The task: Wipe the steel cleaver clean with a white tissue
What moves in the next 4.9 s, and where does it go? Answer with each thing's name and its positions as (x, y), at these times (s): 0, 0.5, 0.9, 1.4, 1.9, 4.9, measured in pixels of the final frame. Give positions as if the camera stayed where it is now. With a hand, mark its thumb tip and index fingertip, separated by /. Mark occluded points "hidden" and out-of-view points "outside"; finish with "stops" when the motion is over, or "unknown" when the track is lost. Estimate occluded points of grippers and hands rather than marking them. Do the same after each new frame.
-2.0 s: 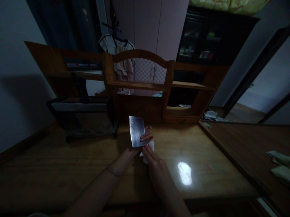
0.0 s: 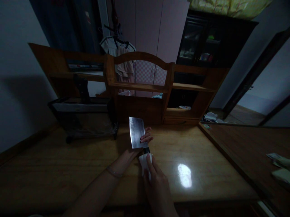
steel cleaver with black handle: (139, 137) (140, 136) (149, 135) (153, 133) (152, 135) hidden
white tissue: (145, 163) (148, 168) (154, 170) (150, 148) (159, 167) (145, 153)
left hand: (144, 130)/(146, 128) (147, 132)/(146, 129) (144, 122)/(149, 129) (150, 125)/(150, 132) (152, 126)/(151, 131) unknown
right hand: (149, 171)/(148, 154) (161, 188)/(148, 168) (166, 178)/(160, 166) (157, 158)/(148, 142) (169, 175)/(160, 161) (153, 173)/(139, 156)

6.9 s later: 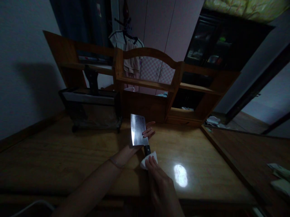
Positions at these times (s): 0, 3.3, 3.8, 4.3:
white tissue: (149, 160) (151, 159) (151, 159) (148, 153)

